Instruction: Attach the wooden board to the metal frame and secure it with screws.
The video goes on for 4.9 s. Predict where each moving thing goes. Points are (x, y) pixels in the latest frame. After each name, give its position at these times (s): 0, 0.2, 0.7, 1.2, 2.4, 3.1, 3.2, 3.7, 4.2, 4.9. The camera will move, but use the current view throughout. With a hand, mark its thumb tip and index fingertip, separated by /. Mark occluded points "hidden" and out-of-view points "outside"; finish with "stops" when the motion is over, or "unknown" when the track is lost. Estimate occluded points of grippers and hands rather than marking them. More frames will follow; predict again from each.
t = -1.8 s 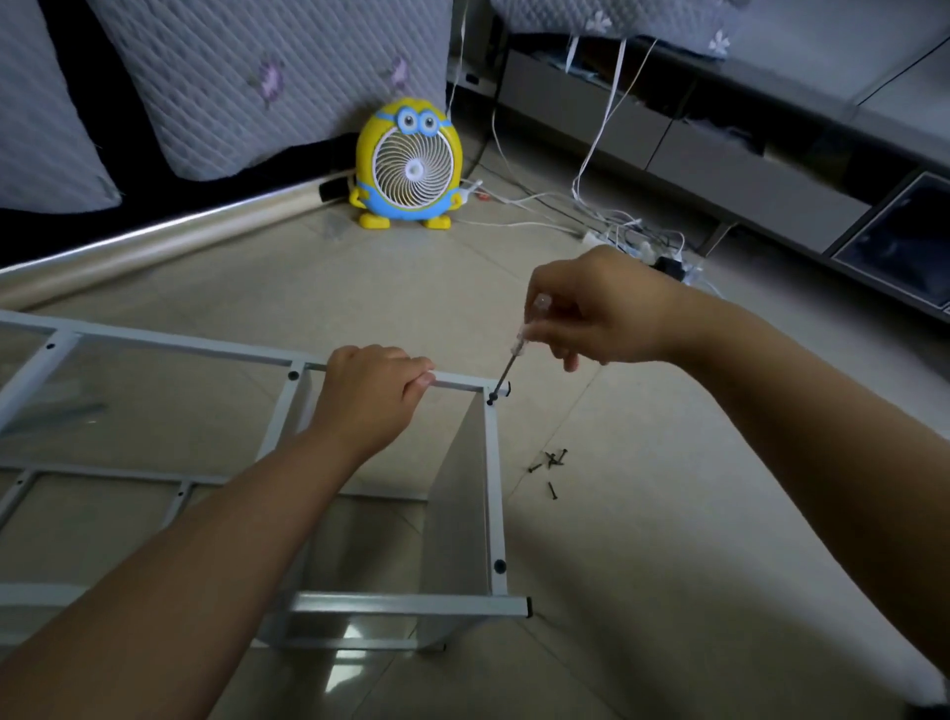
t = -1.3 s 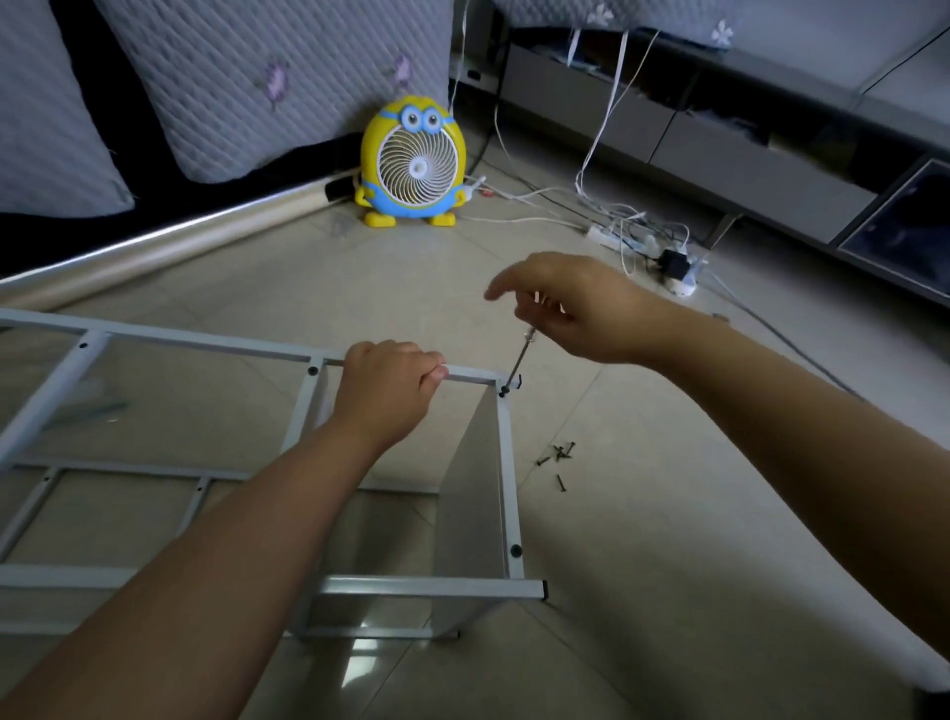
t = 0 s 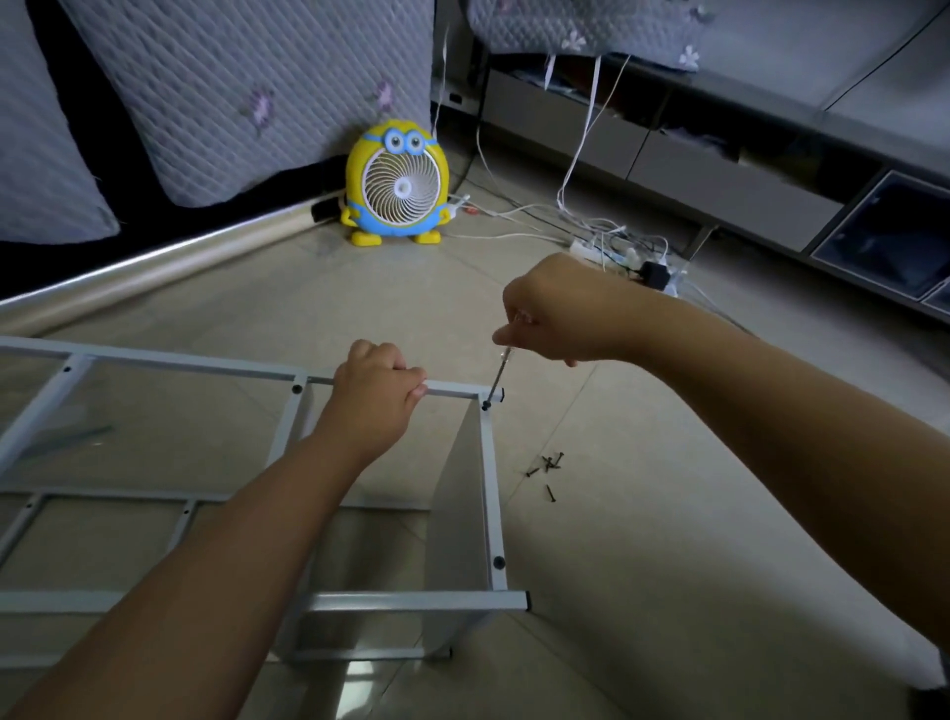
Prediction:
white metal rack frame: (289, 497) (289, 497) (289, 497) (289, 497) (289, 497) (289, 497) (289, 497) (289, 497) (274, 499) (257, 508)
clear-handled screwdriver: (508, 347) (517, 346) (492, 349) (490, 359) (494, 350) (499, 363) (496, 362) (519, 363) (531, 356) (551, 584)
left hand: (412, 398)/(407, 402) (423, 390)/(410, 404) (415, 364)/(413, 360) (411, 365)/(409, 364) (407, 370)/(409, 367) (415, 373)/(414, 372) (410, 383)/(409, 384) (413, 369)/(414, 370) (411, 374)/(409, 371) (442, 437)/(460, 377)
right hand: (489, 329)/(520, 335) (489, 321)/(540, 344) (471, 333)/(497, 330) (480, 349)/(471, 343) (468, 305)/(493, 315) (476, 343)/(508, 345) (486, 334)/(523, 341) (513, 331)/(548, 360) (525, 313)/(562, 352) (562, 646)/(567, 634)

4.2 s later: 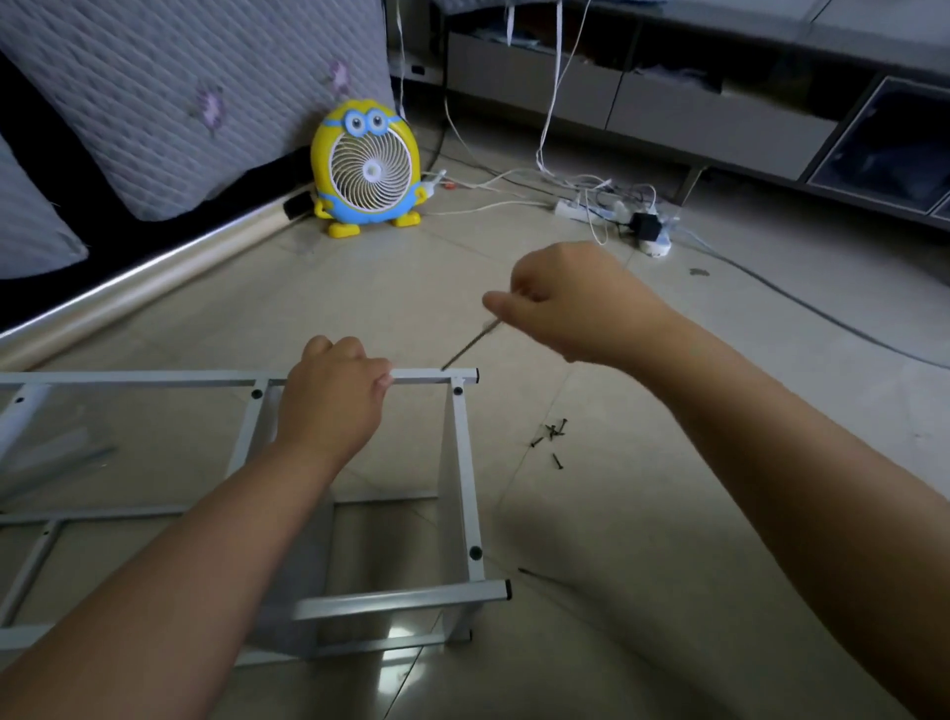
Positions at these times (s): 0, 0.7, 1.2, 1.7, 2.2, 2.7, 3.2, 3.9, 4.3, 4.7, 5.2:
white metal rack frame: (260, 505) (255, 517) (227, 518) (161, 544) (248, 459) (288, 409) (286, 408) (263, 426) (299, 350) (312, 343) (348, 338)
white wooden board: (457, 502) (479, 503) (452, 513) (405, 503) (468, 473) (460, 405) (465, 408) (511, 439) (488, 370) stops
clear-handled screwdriver: (493, 325) (566, 552) (556, 545) stops
black screw: (457, 390) (457, 390) (457, 390) (433, 362) hidden hidden hidden hidden hidden hidden hidden
left hand: (385, 361)/(385, 359) (426, 421)/(437, 358) (384, 470)/(368, 483) (180, 593)/(188, 544) (316, 342)/(317, 315) (345, 520)/(317, 471) (290, 506)/(290, 501) (318, 317)/(309, 320) (389, 335)/(369, 370) (405, 369)/(409, 346) (450, 378)/(440, 383)
right hand: (483, 281)/(529, 317) (583, 611)/(587, 599) (521, 483)/(516, 470) (399, 527)/(434, 508) (459, 336)/(465, 335) (447, 396)/(450, 390) (464, 507)/(462, 456) (517, 379)/(497, 335) (510, 348)/(497, 330) (475, 418)/(486, 373) (486, 440)/(485, 404)

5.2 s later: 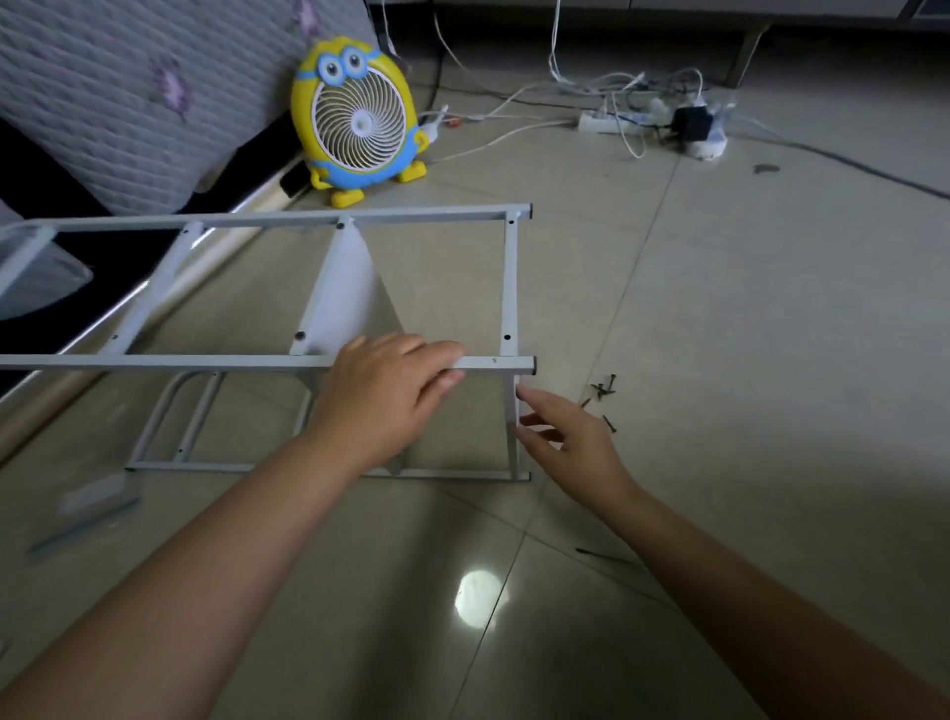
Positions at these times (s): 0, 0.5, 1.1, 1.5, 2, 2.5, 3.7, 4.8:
white metal rack frame: (319, 341) (324, 340) (329, 341) (324, 339) (323, 338) (325, 339) (345, 346) (353, 333)
white wooden board: (511, 349) (513, 353) (513, 353) (512, 344) (515, 345) (517, 345) (530, 360) (533, 352)
left hand: (457, 365)/(449, 369) (475, 383)/(440, 384) (503, 368)/(460, 362) (480, 373)/(510, 340) (501, 379)/(476, 369) (490, 376)/(481, 357) (512, 380)/(496, 376) (508, 385)/(496, 373)
right hand: (516, 423)/(511, 381) (513, 421)/(514, 378) (509, 419)/(512, 378) (509, 420)/(514, 379) (510, 422)/(513, 380) (507, 420)/(510, 380) (641, 507)/(639, 519) (610, 424)/(624, 420)

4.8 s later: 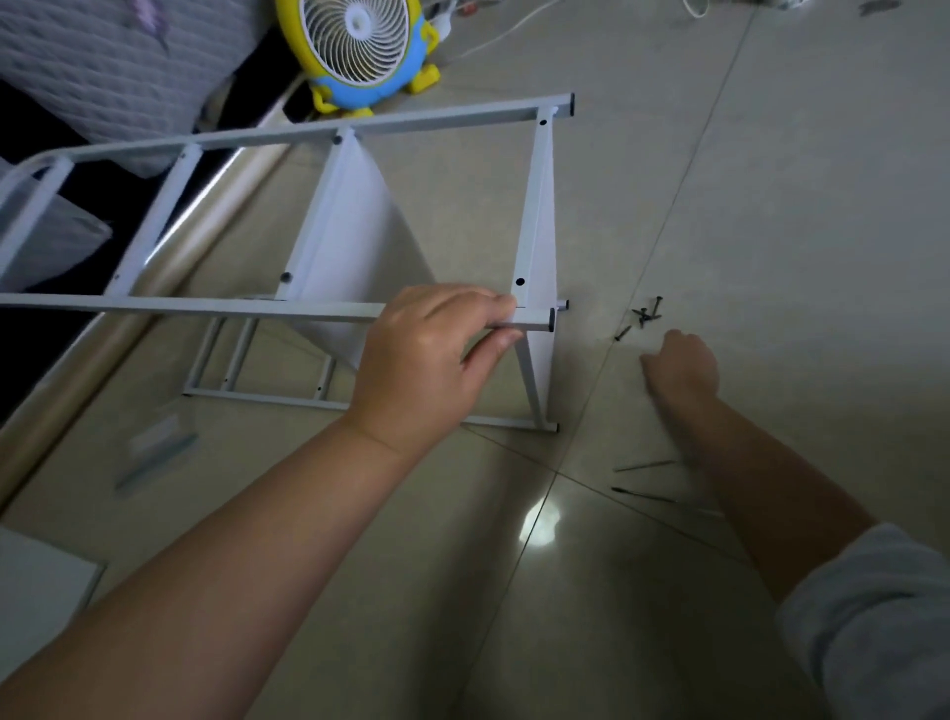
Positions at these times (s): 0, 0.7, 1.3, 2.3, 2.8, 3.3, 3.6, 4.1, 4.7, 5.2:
white metal rack frame: (319, 267) (287, 293) (275, 288) (287, 292) (287, 296) (289, 299) (292, 298) (289, 298) (278, 298) (277, 299)
white wooden board: (540, 275) (529, 298) (509, 290) (524, 295) (523, 297) (524, 300) (523, 301) (520, 312) (508, 302) (505, 305)
black screw: (650, 358) (639, 273) (567, 123) (525, 164) (512, 266) (500, 283) (496, 285) (491, 287) (484, 290) hidden
left hand: (511, 317)/(499, 303) (522, 330)/(510, 316) (508, 306)/(498, 288) (522, 315)/(510, 291) (524, 335)/(501, 322) (525, 328)/(502, 311) (527, 329)/(500, 309) (525, 324)/(492, 310) (503, 321)/(467, 308) (500, 314)/(465, 306)
right hand: (654, 353)/(671, 347) (647, 266)/(620, 272) (607, 124)/(586, 112) (560, 156)/(549, 155) (546, 237)/(528, 232) (521, 251)/(522, 263) (521, 259)/(508, 263) (489, 250)/(525, 258) (474, 261)/(499, 267) (490, 254)/(503, 259)

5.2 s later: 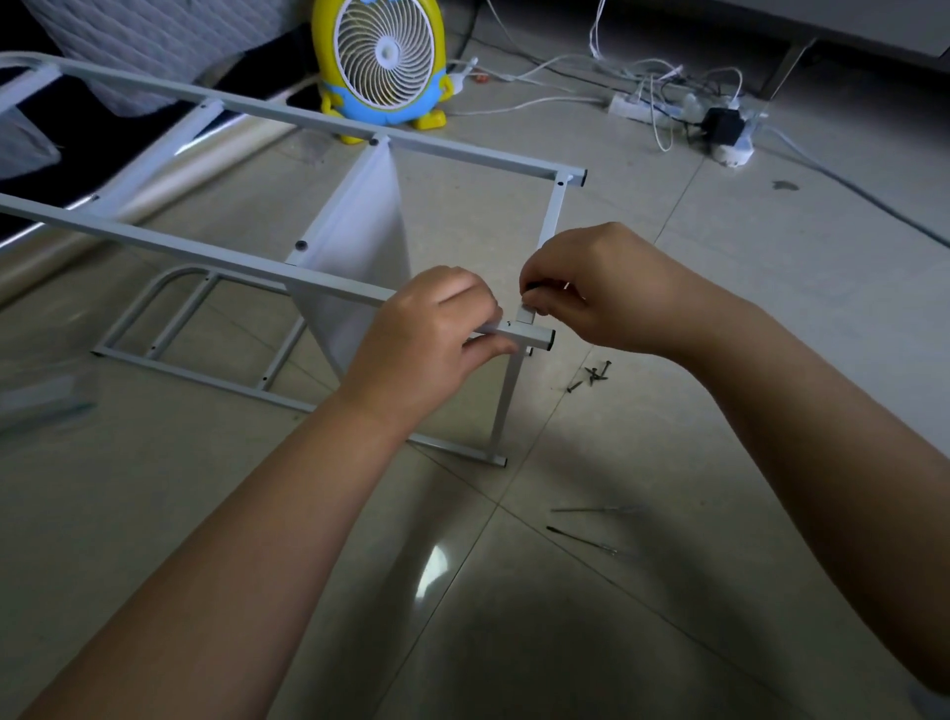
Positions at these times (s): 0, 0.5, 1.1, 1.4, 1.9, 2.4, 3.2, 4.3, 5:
white metal rack frame: (309, 267) (309, 268) (313, 271) (313, 273) (313, 269) (316, 273) (328, 274) stops
white wooden board: (521, 327) (522, 332) (525, 330) (525, 335) (525, 326) (528, 332) (539, 327) (549, 339) (542, 340)
clear-handled screwdriver: (598, 509) (598, 509) (598, 509) (598, 509) (598, 509) (598, 509) (606, 508) (718, 226) (671, 216)
black screw: hidden hidden hidden hidden (529, 304) (538, 307) (552, 312) stops
left hand: (517, 333)/(481, 320) (513, 333)/(485, 317) (517, 333)/(489, 317) (521, 335)/(492, 321) (516, 334)/(488, 318) (518, 337)/(489, 320) (528, 334)/(499, 322) (545, 353)/(500, 340) (547, 355)/(503, 341)
right hand: (521, 279)/(523, 288) (493, 284)/(563, 308) (519, 282)/(510, 282) (505, 279)/(535, 299) (528, 297)/(524, 296) (524, 296)/(534, 298) (618, 511)/(617, 482) (703, 133)/(699, 174) (656, 147)/(647, 184)

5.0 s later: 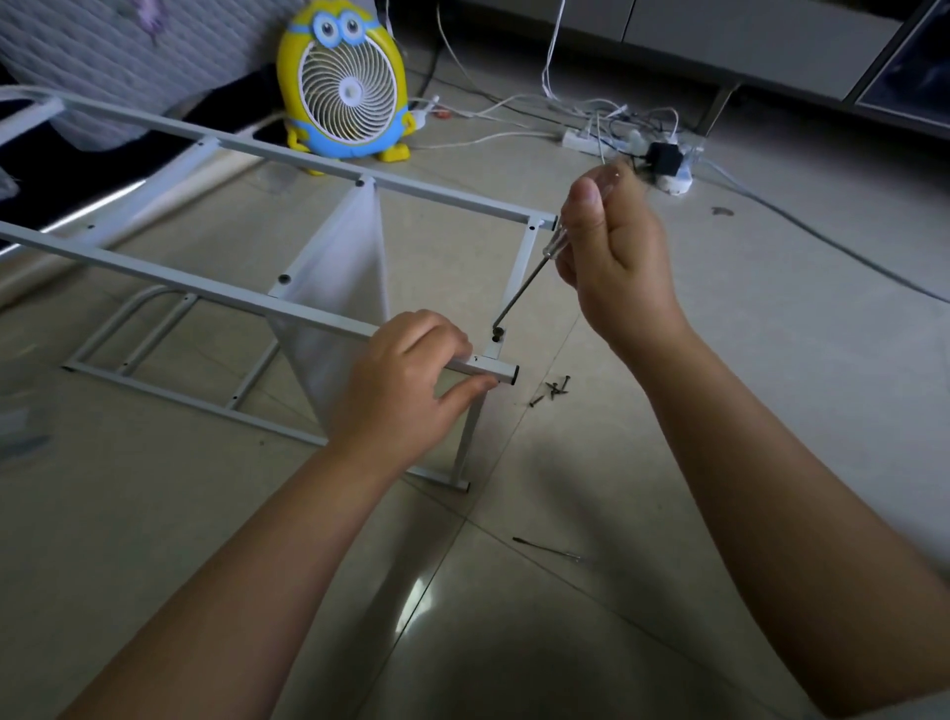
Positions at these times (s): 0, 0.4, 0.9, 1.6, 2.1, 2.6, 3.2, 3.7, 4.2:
clear-handled screwdriver: (558, 242) (558, 242) (539, 242) (515, 250) (513, 252) (508, 244) (536, 257) (529, 256) (544, 266)
left hand: (494, 367)/(456, 355) (492, 364)/(454, 352) (497, 369)/(461, 354) (491, 389)/(464, 372) (492, 369)/(468, 357) (483, 378)/(460, 365) stops
right hand: (572, 183)/(566, 214) (571, 170)/(567, 208) (532, 182)/(531, 212) (463, 181)/(503, 177) (480, 185)/(558, 212) (481, 207)/(516, 226) (482, 208)/(521, 230) (502, 215)/(551, 246) (506, 234)/(509, 236)

